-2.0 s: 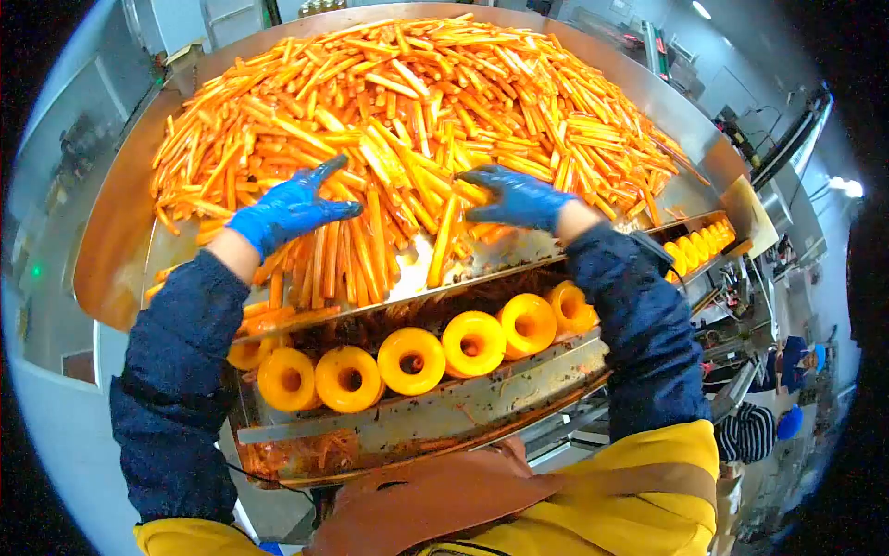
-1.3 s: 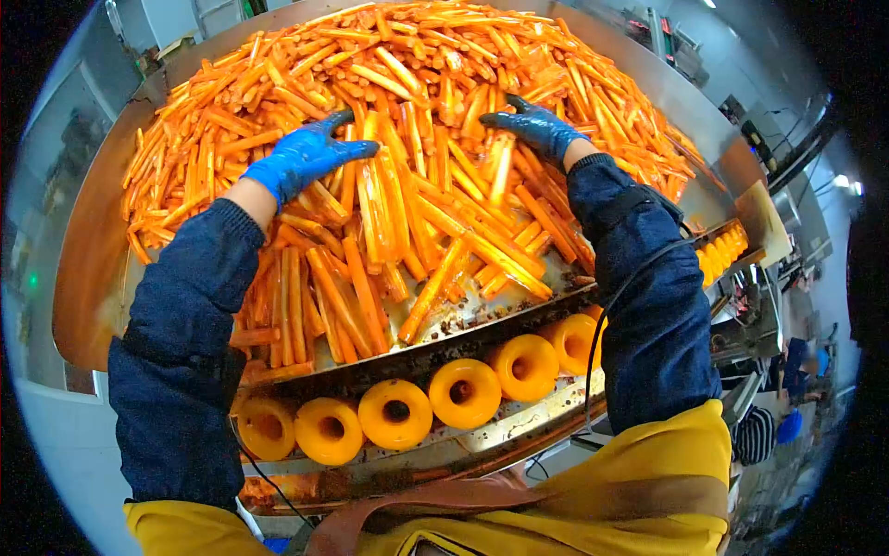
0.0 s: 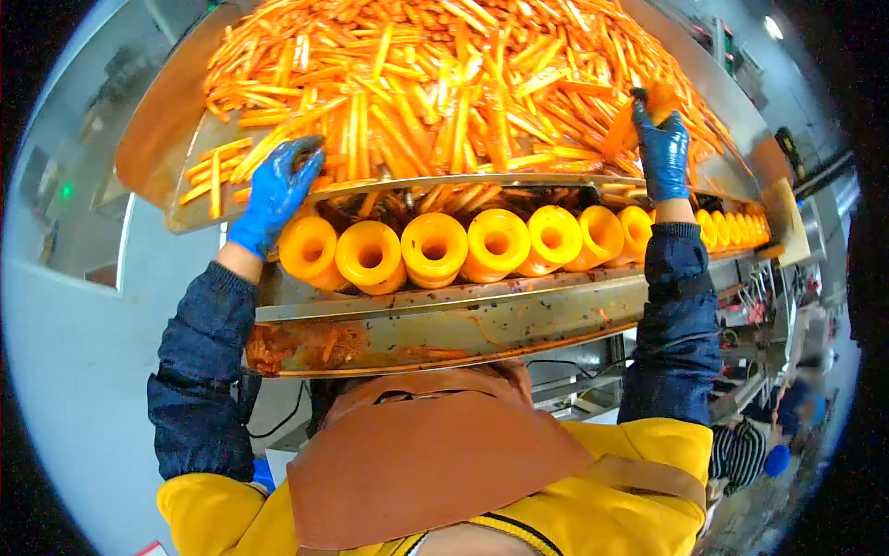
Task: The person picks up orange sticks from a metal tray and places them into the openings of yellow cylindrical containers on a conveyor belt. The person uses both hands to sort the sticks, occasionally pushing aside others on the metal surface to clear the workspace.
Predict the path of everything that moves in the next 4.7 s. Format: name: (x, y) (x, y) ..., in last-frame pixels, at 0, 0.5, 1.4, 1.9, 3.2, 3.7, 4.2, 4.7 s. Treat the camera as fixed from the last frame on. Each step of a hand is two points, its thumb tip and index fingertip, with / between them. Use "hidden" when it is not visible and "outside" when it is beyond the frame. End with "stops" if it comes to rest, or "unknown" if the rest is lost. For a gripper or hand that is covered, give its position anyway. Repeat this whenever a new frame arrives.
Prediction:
bunch of orange sticks: (639, 118) (579, 200) (516, 212) hidden hidden hidden hidden hidden
bunch of orange sticks: hidden hidden hidden hidden (354, 230) (344, 227) (352, 220) (314, 221)
bunch of orange sticks: hidden hidden hidden (491, 115) (418, 245) (392, 251) hidden hidden
left hand: (321, 153)/(320, 140) (326, 158)/(321, 139) (327, 156)/(322, 137) (462, 140)/(442, 80) (370, 247)/(371, 217) (359, 239)/(353, 214) (354, 228)/(341, 203) (323, 242)/(332, 217)
right hand: (635, 102)/(637, 98) (548, 187)/(547, 166) (480, 211)/(479, 205) (481, 134)/(507, 117) (424, 225)/(409, 222) (399, 262)/(402, 218) (442, 237)/(455, 208) (532, 159)/(540, 142)

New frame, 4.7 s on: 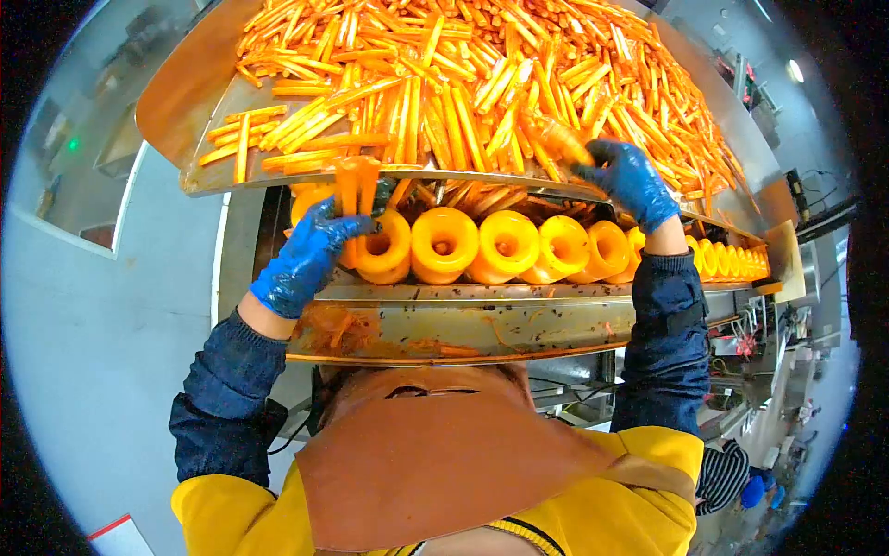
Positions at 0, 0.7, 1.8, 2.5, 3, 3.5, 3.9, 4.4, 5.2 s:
bunch of orange sticks: (356, 197) (290, 184) hidden hidden hidden hidden hidden hidden hidden
bunch of orange sticks: (558, 142) (481, 185) hidden hidden hidden hidden hidden hidden hidden
bunch of orange sticks: hidden hidden hidden (524, 123) (585, 168) (514, 201) (476, 206) hidden hidden
left hand: (364, 220)/(374, 196) (303, 177)/(310, 147) (282, 129)/(254, 108) (325, 169)/(330, 119) (328, 156)/(324, 119) stops
right hand: (578, 170)/(585, 155) (459, 186)/(457, 171) (349, 134)/(353, 131) (516, 95)/(528, 93) (582, 174)/(568, 153) (490, 211)/(490, 200) (459, 207)/(457, 191) (424, 218)/(432, 201) (561, 153)/(567, 139)

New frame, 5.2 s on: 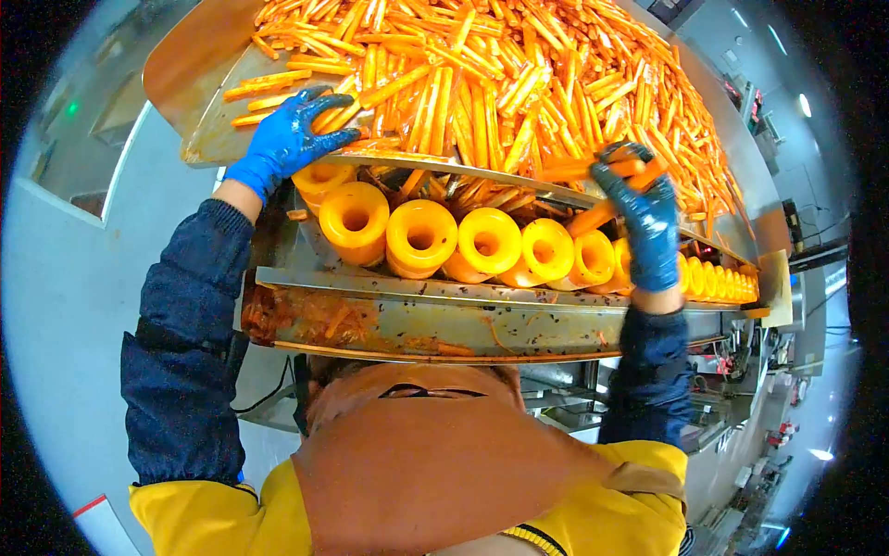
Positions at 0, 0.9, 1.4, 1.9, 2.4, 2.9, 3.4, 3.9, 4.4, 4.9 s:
bunch of orange sticks: hidden hidden hidden hidden hidden hidden (611, 145) (624, 223) hidden hidden
bunch of orange sticks: hidden hidden hidden hidden hidden hidden (413, 60) (370, 82) (420, 121) (396, 142)
right hand: (598, 170)/(604, 156) outside unknown

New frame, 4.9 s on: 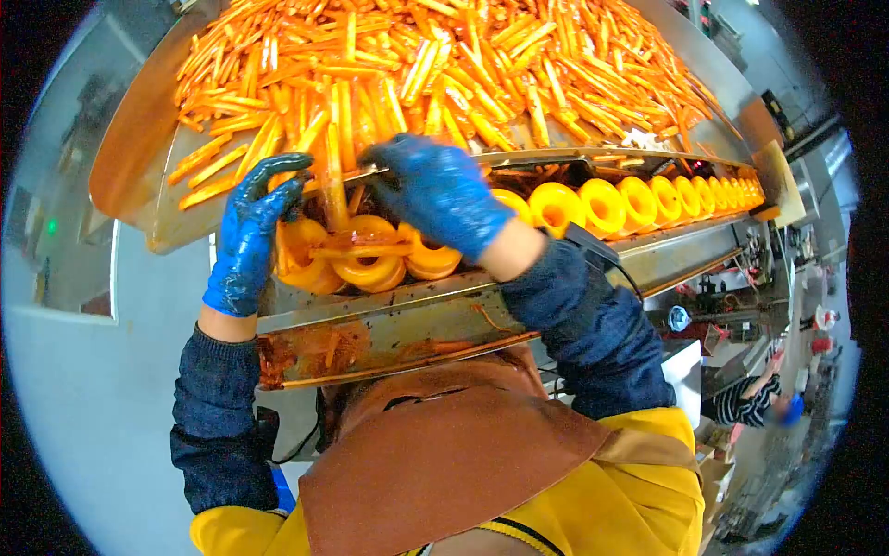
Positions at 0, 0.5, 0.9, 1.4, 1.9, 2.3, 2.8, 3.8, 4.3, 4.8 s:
bunch of orange sticks: (308, 174) (299, 262) (368, 238) (481, 228) hidden hidden hidden hidden hidden hidden
orange stick: (361, 252) (390, 245) (609, 183) (585, 230) hidden hidden hidden hidden hidden hidden
bunch of orange sticks: hidden hidden hidden hidden hidden (521, 119) (556, 181) hidden hidden hidden
bunch of orange sticks: hidden hidden hidden hidden hidden hidden hidden (681, 136) (653, 183) (469, 213)
left hand: (295, 179)/(306, 160) (307, 215)/(313, 186) (362, 271)/(356, 210) (508, 264)/(515, 206) (523, 219)/(531, 196) (381, 364)/(382, 353) (375, 371)/(384, 351) (437, 215)/(441, 189) (421, 211)/(429, 191) (362, 175)/(373, 148)
right hand: (381, 185)/(372, 164) (407, 262)/(386, 223) (578, 194)/(585, 175) (578, 226)/(568, 216) (598, 185)/(606, 176) (510, 112)/(527, 105) (517, 197)/(520, 187) (668, 140)/(664, 130) (637, 186)/(642, 184) (454, 223)/(456, 208)

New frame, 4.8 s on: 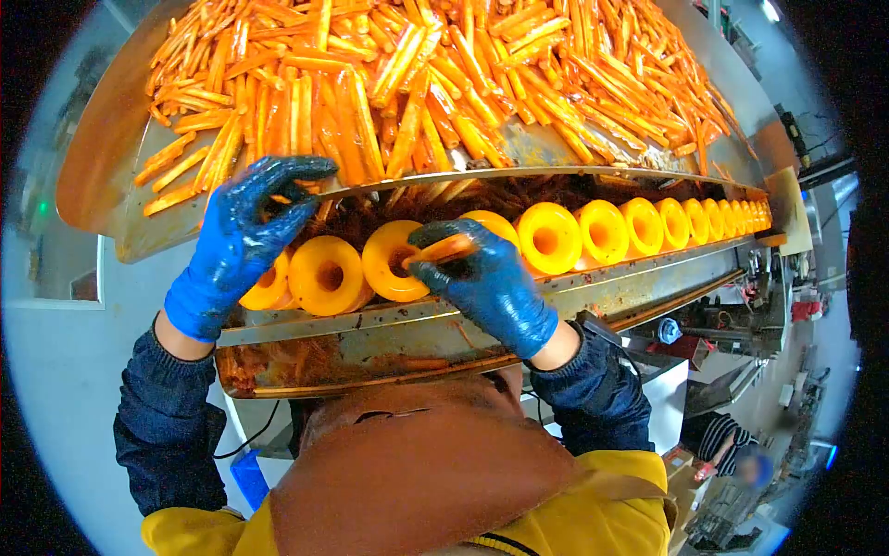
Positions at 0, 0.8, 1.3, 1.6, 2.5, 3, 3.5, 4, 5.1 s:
large bunch of orange sticks: hidden (352, 49) (200, 104) (177, 190) (233, 280) (236, 296) (240, 297) (343, 215) (315, 248)
bunch of orange sticks: hidden hidden (570, 88) (617, 123) (537, 229) (557, 246) (529, 245) hidden hidden
left hand: (310, 207)/(325, 171) (352, 77)/(349, 38) (189, 88)/(208, 64) (160, 176)/(179, 152) (222, 274)/(237, 244) (227, 291)/(237, 262) (240, 292)/(248, 263) (373, 243)/(366, 216) (345, 280)/(355, 257)
right hand: (423, 262)/(426, 243) (566, 121)/(569, 94) (572, 116)/(582, 109) (611, 111)/(601, 114) (510, 236)/(510, 228) (582, 253)/(579, 224) (513, 252)/(529, 234) (432, 268)/(446, 219) (434, 251)/(447, 209)

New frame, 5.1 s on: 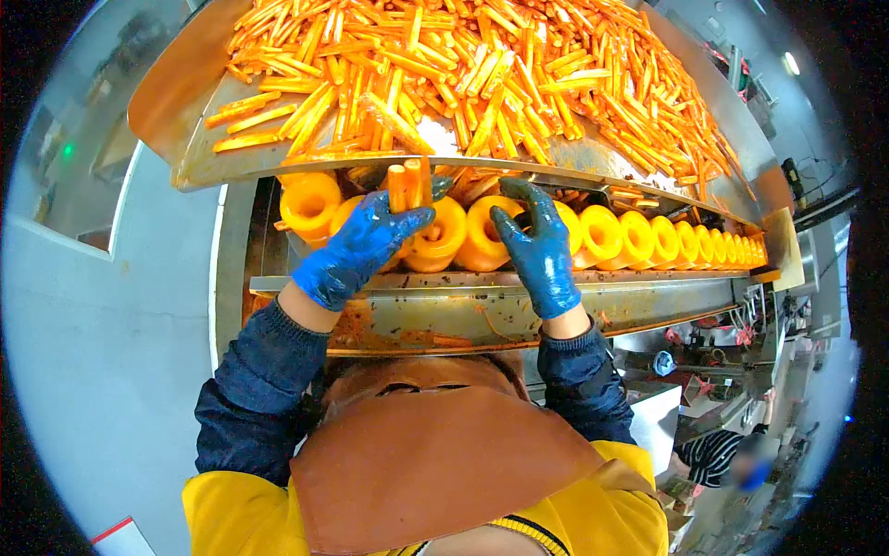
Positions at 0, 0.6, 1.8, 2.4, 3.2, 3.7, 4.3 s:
large bunch of orange sticks: (410, 189) (312, 181) hidden hidden hidden hidden hidden
bunch of orange sticks: hidden hidden (385, 112) (326, 166) (405, 193) (406, 195) (343, 228)
bunch of orange sticks: hidden hidden (525, 121) (547, 204) (499, 209) (606, 230) (602, 235)
orange stick: hidden hidden (398, 243) (398, 243) (439, 198) hidden hidden
left hand: (431, 217)/(439, 204) (340, 186)/(342, 165) (405, 122)/(379, 104) (333, 184)/(348, 163) (426, 213)/(436, 194) (429, 195)/(443, 177) (349, 221)/(357, 196)
right hand: (497, 214)/(510, 184) (490, 190)/(490, 171) (505, 100)/(520, 97) (517, 199)/(519, 182) (486, 218)/(500, 215) (593, 221)/(603, 215) (608, 221)/(608, 205)

